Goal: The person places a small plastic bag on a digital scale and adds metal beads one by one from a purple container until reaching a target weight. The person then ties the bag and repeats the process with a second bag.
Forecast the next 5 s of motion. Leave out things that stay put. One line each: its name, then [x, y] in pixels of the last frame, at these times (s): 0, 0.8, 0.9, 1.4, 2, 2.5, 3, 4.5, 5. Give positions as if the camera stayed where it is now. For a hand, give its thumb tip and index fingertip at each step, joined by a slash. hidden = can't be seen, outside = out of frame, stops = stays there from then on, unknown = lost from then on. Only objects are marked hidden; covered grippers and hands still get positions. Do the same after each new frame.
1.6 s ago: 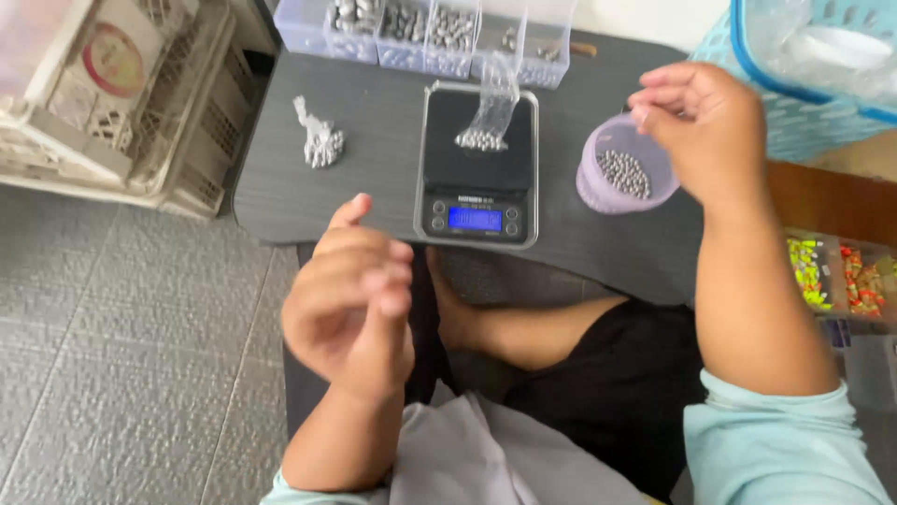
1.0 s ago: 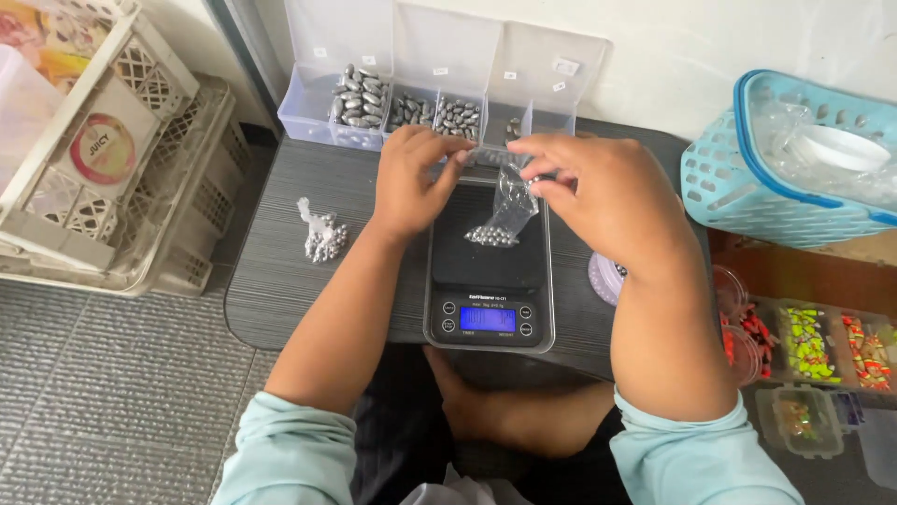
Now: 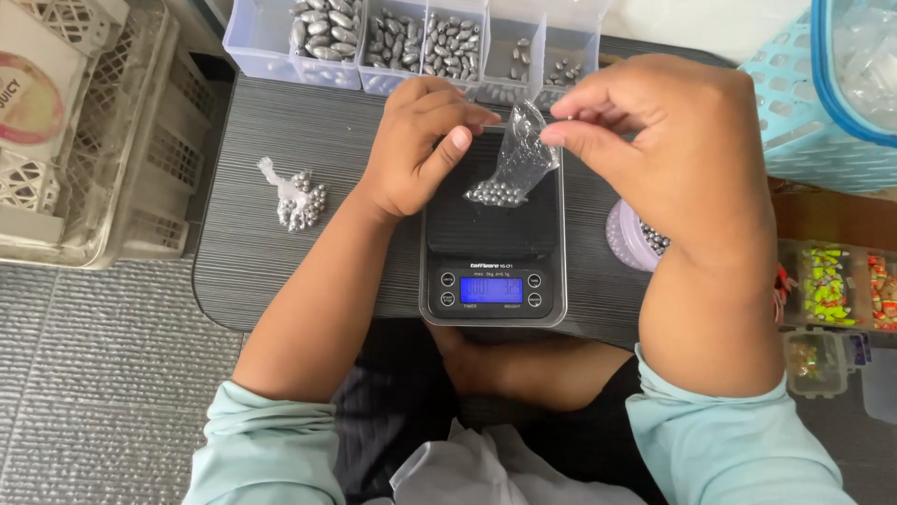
left hand: [465, 131]/[497, 122] [466, 128]/[491, 117] [468, 130]/[492, 118] [480, 133]/[502, 123] [476, 133]/[497, 122] [478, 136]/[498, 122] [490, 155]/[516, 134] [498, 163]/[517, 148] [500, 168]/[518, 151]
right hand: [544, 127]/[561, 114] [545, 138]/[542, 124] [540, 140]/[541, 124] [676, 222]/[670, 206] [661, 224]/[657, 239] [680, 187]/[668, 175] [561, 136]/[546, 112] [684, 216]/[692, 237] [597, 125]/[595, 111]

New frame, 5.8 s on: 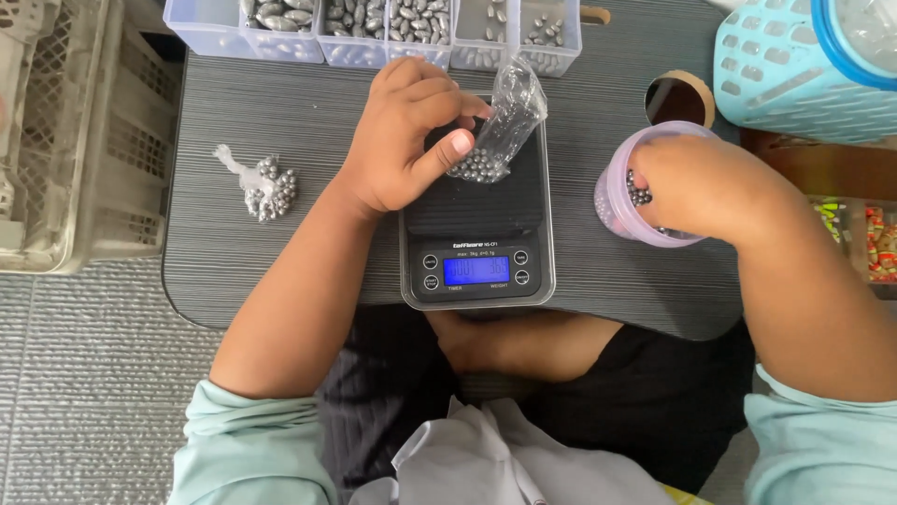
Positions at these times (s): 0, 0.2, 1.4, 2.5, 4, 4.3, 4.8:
left hand: [466, 136]/[489, 119] [460, 135]/[485, 117] [442, 109]/[455, 93] stops
right hand: [655, 200]/[650, 204] [659, 199]/[662, 219] [672, 180]/[669, 176] [531, 78]/[533, 78] [655, 53]/[653, 55] [645, 188]/[685, 201] [645, 193]/[641, 210]

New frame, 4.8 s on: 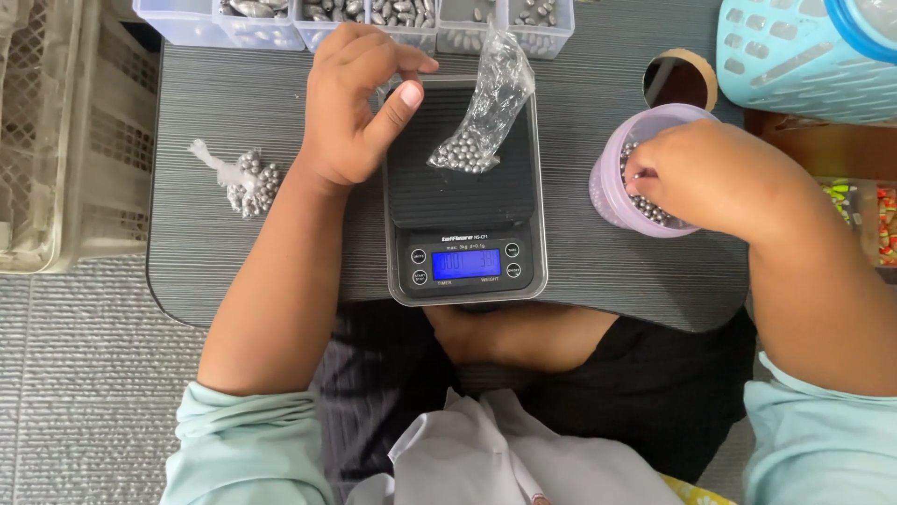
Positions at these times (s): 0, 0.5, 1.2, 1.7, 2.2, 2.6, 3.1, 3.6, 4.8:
right hand: [642, 178]/[638, 196] [719, 95]/[718, 81] [546, 48]/[538, 29] [510, 70]/[505, 58] [561, 7]/[569, 48] [603, 12]/[622, 54] [552, 40]/[549, 34] outside/[661, 56] [671, 162]/[700, 178]

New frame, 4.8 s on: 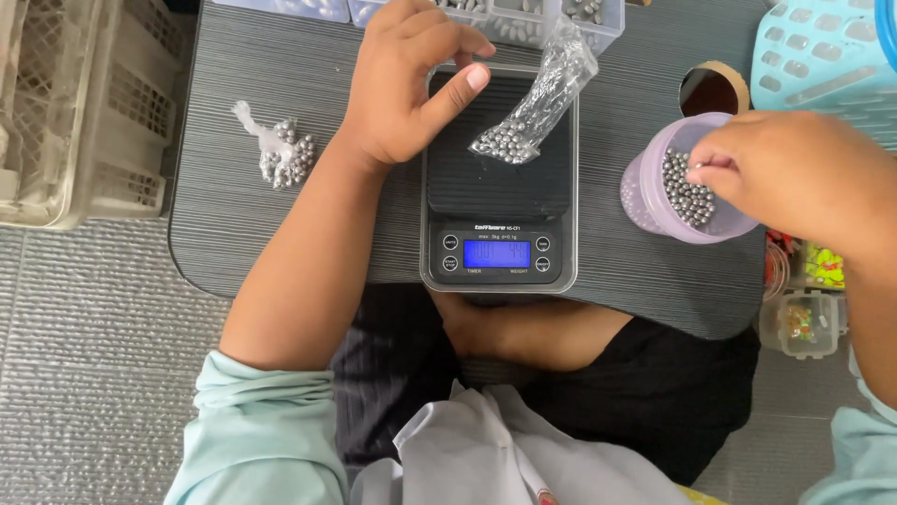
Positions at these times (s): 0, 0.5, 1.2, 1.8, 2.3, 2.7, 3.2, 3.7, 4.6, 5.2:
small metal bead: [697, 167] [656, 125] [584, 51] [681, 48] [778, 44] [694, 61] hidden hidden [695, 16] [655, 14]
left hand: [483, 71]/[486, 60] [483, 71]/[485, 60] [481, 76]/[487, 62] [488, 100]/[502, 68] [482, 86]/[493, 65] stops
right hand: [703, 169]/[730, 188] [678, 19]/[671, 25] [587, 59]/[587, 57] [538, 109]/[540, 111] [754, 49]/[750, 34] [672, 63]/[677, 51] [583, 35]/[586, 37] [573, 40]/[573, 42] [677, 21]/[678, 4] [644, 24]/[642, 8]

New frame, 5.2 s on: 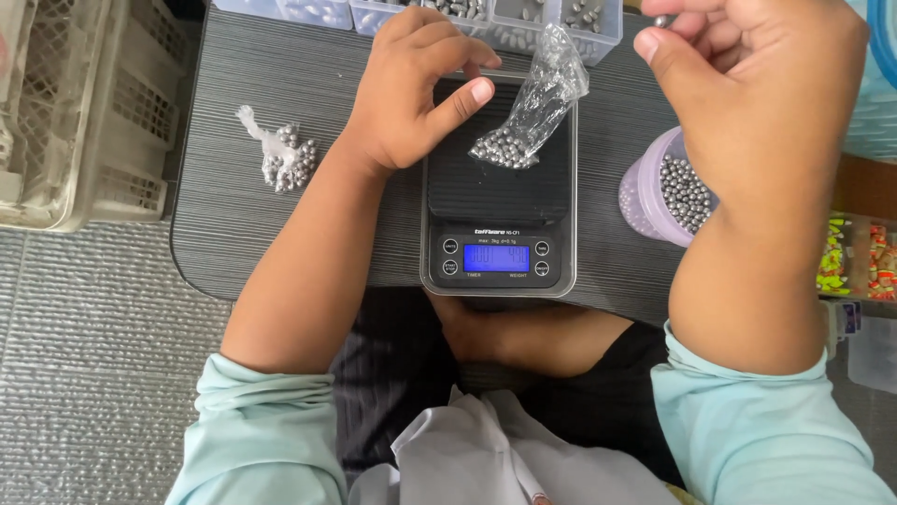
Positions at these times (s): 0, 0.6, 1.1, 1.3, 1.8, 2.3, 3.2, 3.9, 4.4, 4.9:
small metal bead: [663, 21] [577, 49] [668, 38] [705, 33] [685, 33] [675, 33] [623, 47] [537, 94] hidden hidden
right hand: [651, 30]/[650, 15] [568, 56]/[569, 37] [744, 29]/[739, 13] [701, 41]/[693, 22] [680, 44]/[676, 23] [669, 44]/[665, 28] [615, 59]/[616, 41] [546, 107]/[536, 92] [575, 116]/[551, 100] [704, 156]/[723, 157]

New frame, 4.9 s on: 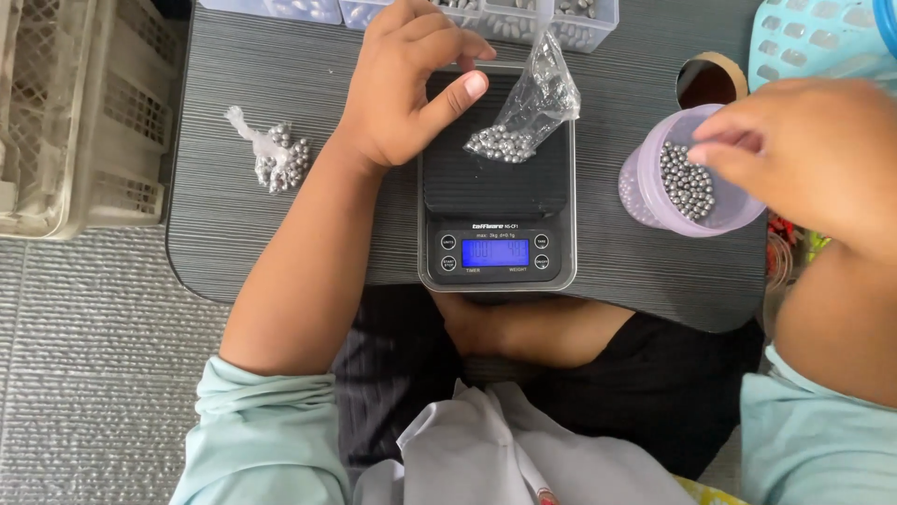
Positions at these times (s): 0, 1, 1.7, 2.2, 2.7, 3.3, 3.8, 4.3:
small clear plastic bag of metal beads: [530, 109] [530, 109] [592, 322] [589, 476] [577, 487] [621, 367] [615, 480] [748, 496]
left hand: [482, 76]/[489, 61] [476, 75]/[487, 60] [570, 297]/[587, 282] [536, 430]/[532, 420] [549, 460]/[548, 437] [608, 354]/[608, 366] [558, 402]/[585, 395] [664, 440]/[680, 406]
right hand: [702, 143]/[722, 143] [641, 147]/[643, 98] [622, 237]/[616, 234] [598, 421]/[626, 418] [529, 429]/[575, 426] [569, 335]/[548, 317] [596, 406]/[598, 397] [682, 403]/[680, 403]

